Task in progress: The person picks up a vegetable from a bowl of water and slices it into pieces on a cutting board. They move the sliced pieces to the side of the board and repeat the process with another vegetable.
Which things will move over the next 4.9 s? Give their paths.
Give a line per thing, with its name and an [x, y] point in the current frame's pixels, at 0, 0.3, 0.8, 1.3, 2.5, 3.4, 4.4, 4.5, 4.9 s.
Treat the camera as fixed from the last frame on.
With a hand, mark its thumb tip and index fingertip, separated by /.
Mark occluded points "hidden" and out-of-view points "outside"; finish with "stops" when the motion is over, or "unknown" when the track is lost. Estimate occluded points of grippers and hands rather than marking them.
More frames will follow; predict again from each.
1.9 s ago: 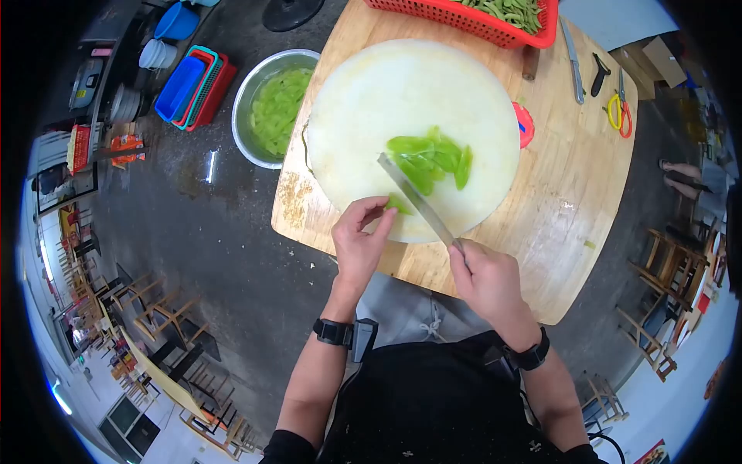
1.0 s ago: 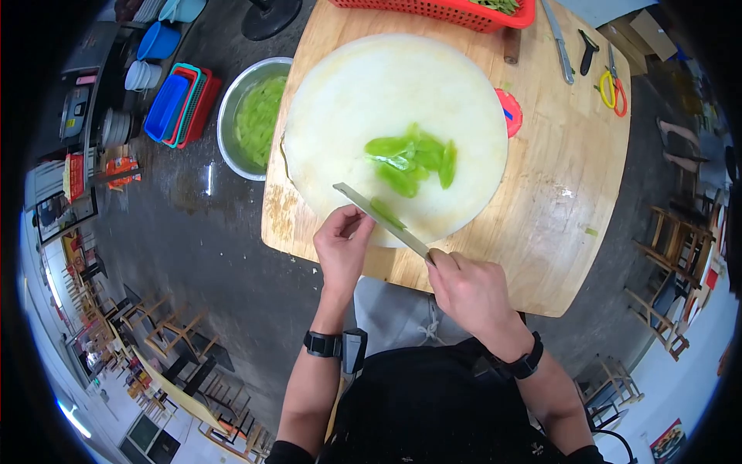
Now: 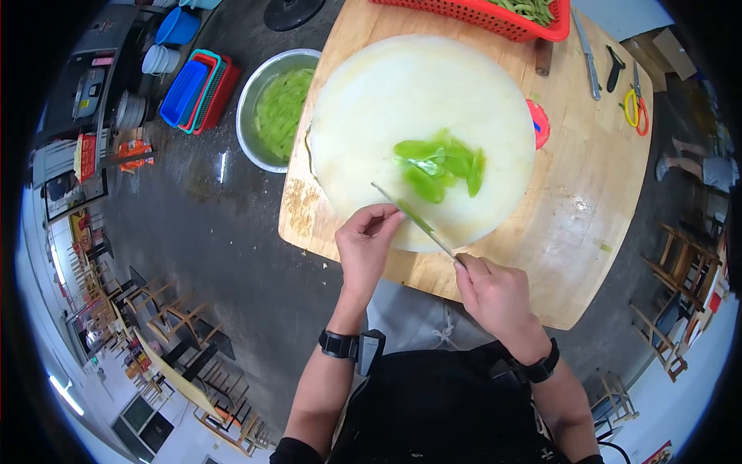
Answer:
steel cleaver: [419, 224] [422, 226] [419, 226] [417, 221] [484, 216] [486, 231] [418, 260] [418, 252] [408, 249]
green vegetable chunk: [402, 212] [404, 212] [402, 211] [403, 211] [393, 202] [393, 202] [356, 198] stops
thin green vegetable slice: [416, 218] [416, 218] [416, 218] [416, 218] [425, 199] [403, 154] hidden hidden hidden
left hand: [398, 216]/[393, 209] [400, 215]/[394, 210] [399, 216]/[393, 211] [405, 219]/[393, 207] [414, 200]/[428, 198] [395, 161]/[395, 153] [346, 199]/[344, 185] [342, 204]/[340, 185] [345, 206]/[348, 191]
right hand: [459, 271]/[462, 264] [458, 273]/[462, 266] [458, 272]/[460, 268] [454, 262]/[458, 262] [495, 260]/[491, 275] [504, 270]/[503, 287] [438, 294]/[445, 312] [430, 292]/[436, 310] [412, 285]/[408, 301]

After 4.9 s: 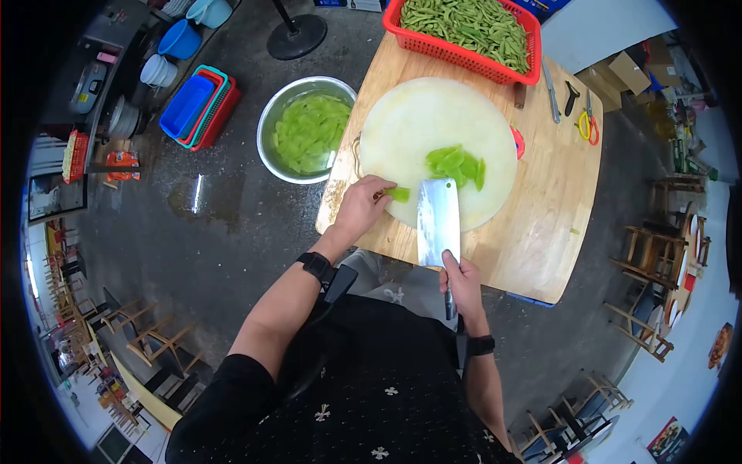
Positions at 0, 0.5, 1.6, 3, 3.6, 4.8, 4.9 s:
steel cleaver: [439, 227] [423, 216] [415, 221] [433, 266] [511, 320] [512, 312] [506, 315]
green vegetable chunk: [399, 194] [398, 194] [393, 193] [401, 194] [401, 194] [418, 162] [413, 162]
left hand: [389, 198]/[392, 186] [387, 196]/[388, 188] [385, 193]/[384, 187] [414, 223]/[411, 219] [535, 268]/[550, 244] [425, 179]/[422, 165] [443, 198]/[441, 183]
right hand: [445, 254]/[441, 269] [427, 240]/[422, 257] [417, 244]/[412, 258] [442, 296]/[443, 317] [507, 341]/[498, 353] [505, 336]/[492, 349] [500, 339]/[487, 352]

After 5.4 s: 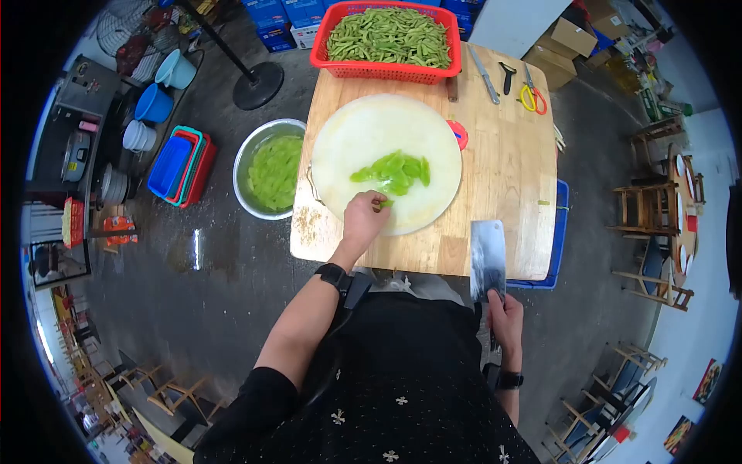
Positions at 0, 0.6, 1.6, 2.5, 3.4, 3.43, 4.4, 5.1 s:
steel cleaver: [488, 266] [422, 225] [398, 222] [392, 217] [396, 221] [396, 221] [397, 219] [405, 198]
small green vegetable piece: [385, 203] [382, 207] [370, 210] [374, 208] [376, 209] [376, 209] [379, 209] hidden
left hand: [387, 209]/[383, 200] [387, 208]/[381, 201] [373, 213]/[370, 210] [372, 214]/[369, 211] [369, 216]/[366, 214] [368, 216]/[366, 213] [373, 214]/[370, 211] [368, 184]/[378, 187]
right hand: [491, 292]/[490, 311] [440, 244]/[446, 259] [425, 245]/[429, 243] [422, 238]/[428, 241] [427, 246]/[432, 248] [427, 247]/[433, 249] [425, 242]/[431, 246] [427, 222]/[430, 239]

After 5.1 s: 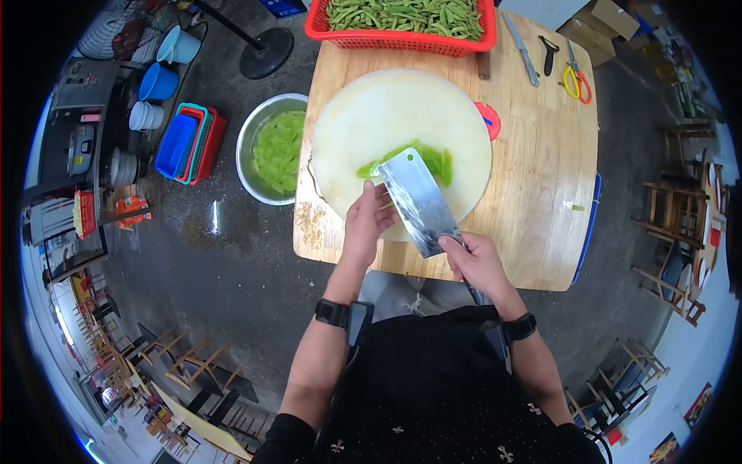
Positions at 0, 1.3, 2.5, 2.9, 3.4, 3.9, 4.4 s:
steel cleaver: [420, 206] [434, 224] [430, 236] [422, 238] [416, 236] [412, 239] [410, 242]
left hand: [375, 187]/[388, 186] [373, 198]/[368, 189] [383, 223]/[383, 213] [383, 220]/[384, 212] [385, 221]/[385, 215] [382, 219]/[381, 212] [382, 217]/[380, 211]
right hand: [443, 238]/[446, 257] [452, 250]/[457, 269] [447, 259]/[451, 276] [432, 262]/[430, 276] [422, 261]/[420, 275] [417, 264]/[417, 279] [416, 268]/[417, 284]

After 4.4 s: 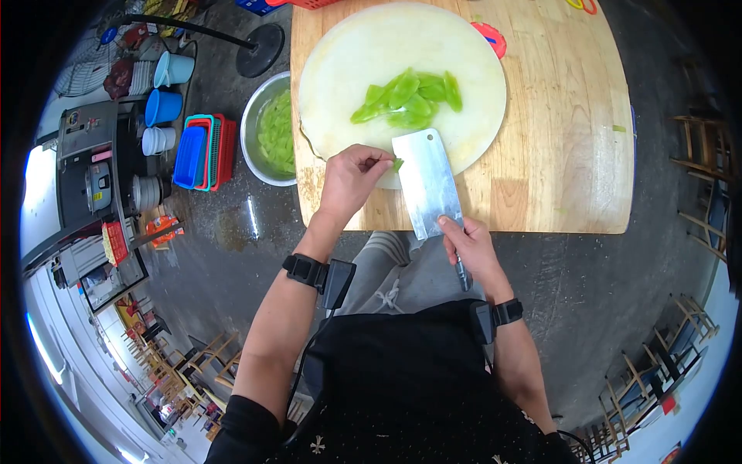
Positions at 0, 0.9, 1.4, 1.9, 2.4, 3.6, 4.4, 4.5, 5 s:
steel cleaver: [428, 189] [439, 193] [446, 193] [441, 197] [442, 159] [521, 260] [630, 293] [638, 294] [620, 194]
small green vegetable piece: [397, 165] [395, 163] [397, 162] [396, 161] [379, 111] hidden hidden hidden hidden
left hand: [387, 164]/[384, 158] [377, 162]/[369, 155] [389, 173]/[387, 155] [390, 174]/[389, 158] [368, 117]/[368, 104] [354, 193]/[358, 179] [667, 222]/[672, 205] [681, 222]/[685, 201] [382, 238]/[371, 225]
right hand: [441, 219]/[444, 239] [450, 226]/[454, 247] [463, 223]/[469, 247] [464, 222]/[469, 242] [461, 193]/[468, 217] [518, 297]/[508, 320] [619, 316]/[608, 329] [628, 315]/[617, 328] [623, 225]/[617, 244]

